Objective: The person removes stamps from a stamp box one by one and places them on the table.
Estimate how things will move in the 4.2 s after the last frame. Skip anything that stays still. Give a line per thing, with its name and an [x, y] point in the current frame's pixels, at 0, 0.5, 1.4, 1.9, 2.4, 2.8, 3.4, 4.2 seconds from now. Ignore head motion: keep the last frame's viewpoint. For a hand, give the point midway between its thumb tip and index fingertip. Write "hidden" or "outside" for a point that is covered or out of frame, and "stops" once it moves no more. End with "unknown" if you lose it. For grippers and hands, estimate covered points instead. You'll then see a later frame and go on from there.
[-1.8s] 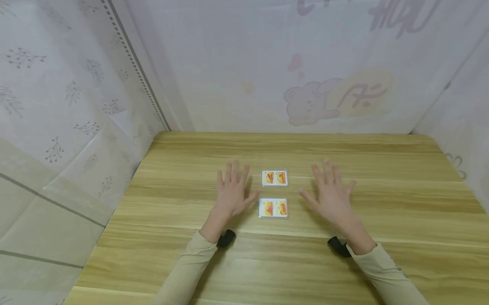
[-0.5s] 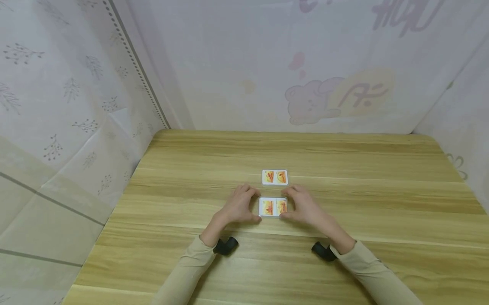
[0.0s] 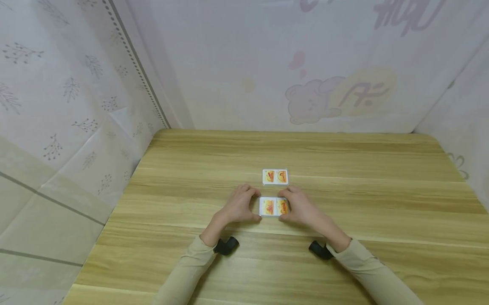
clear plastic box lid: [274, 206] [274, 206] [274, 205] [279, 205] [289, 203] [297, 202] [305, 202] [317, 202]
right hand: [273, 209] [273, 209] [275, 208] [280, 206] [290, 204] [297, 203] [305, 204] [318, 204]

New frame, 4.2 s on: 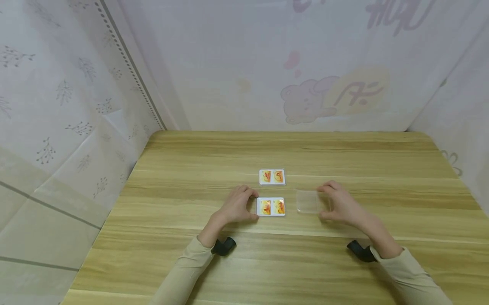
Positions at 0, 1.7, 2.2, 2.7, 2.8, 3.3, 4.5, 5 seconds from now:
clear plastic box lid: [313, 202] [338, 205] [341, 206] stops
right hand: [314, 203] [339, 207] [343, 208] [343, 209] [343, 209] [341, 207] [312, 198] [302, 197]

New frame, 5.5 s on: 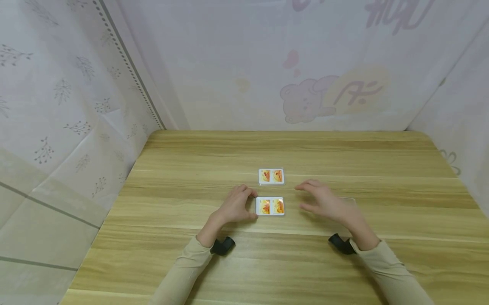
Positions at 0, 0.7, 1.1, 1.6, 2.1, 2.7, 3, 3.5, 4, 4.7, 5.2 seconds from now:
yellow and red stamp: [279, 206] [279, 206] [279, 206] [279, 206] [279, 206] [279, 206] [279, 206] [280, 205] [282, 204] [287, 203] [294, 204]
right hand: [292, 198] [281, 200] [276, 201] [274, 204] [274, 205] [274, 204] [274, 203] [275, 201] [278, 199] [284, 198] [291, 198]

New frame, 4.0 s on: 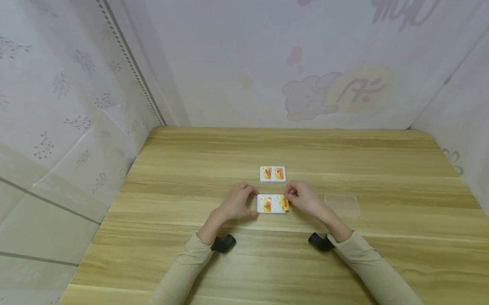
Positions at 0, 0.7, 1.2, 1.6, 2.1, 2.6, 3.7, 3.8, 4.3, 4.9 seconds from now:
yellow and red stamp: [283, 202] [289, 201] [295, 203] [301, 202] [309, 202] [314, 203] stops
right hand: [280, 197] [286, 197] [293, 196] [299, 196] [307, 196] [313, 197] stops

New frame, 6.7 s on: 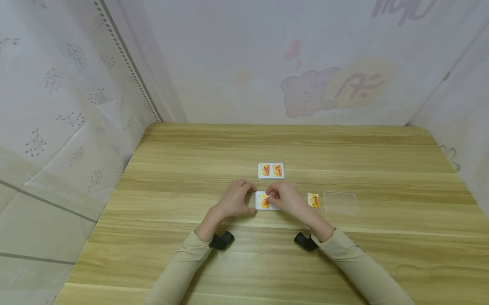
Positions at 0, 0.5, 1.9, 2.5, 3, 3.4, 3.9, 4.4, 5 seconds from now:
yellow and red stamp: [264, 202] [264, 201] [264, 198] [270, 198] [275, 196] [283, 194] [289, 194] [294, 196] [296, 198]
right hand: [261, 199] [261, 200] [262, 194] [267, 194] [273, 192] [281, 189] [288, 189] [294, 191] [293, 193]

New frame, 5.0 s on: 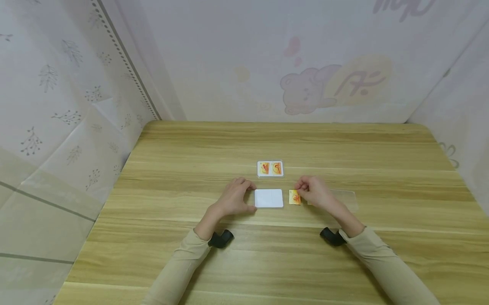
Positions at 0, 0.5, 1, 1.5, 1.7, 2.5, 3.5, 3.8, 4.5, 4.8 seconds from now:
left hand: [249, 201] [249, 201] [249, 201] [252, 198] [261, 195] [309, 198] [327, 200] stops
right hand: [293, 192] [294, 193] [293, 192] [299, 188] [306, 188] [329, 189] [344, 196] [346, 199] stops

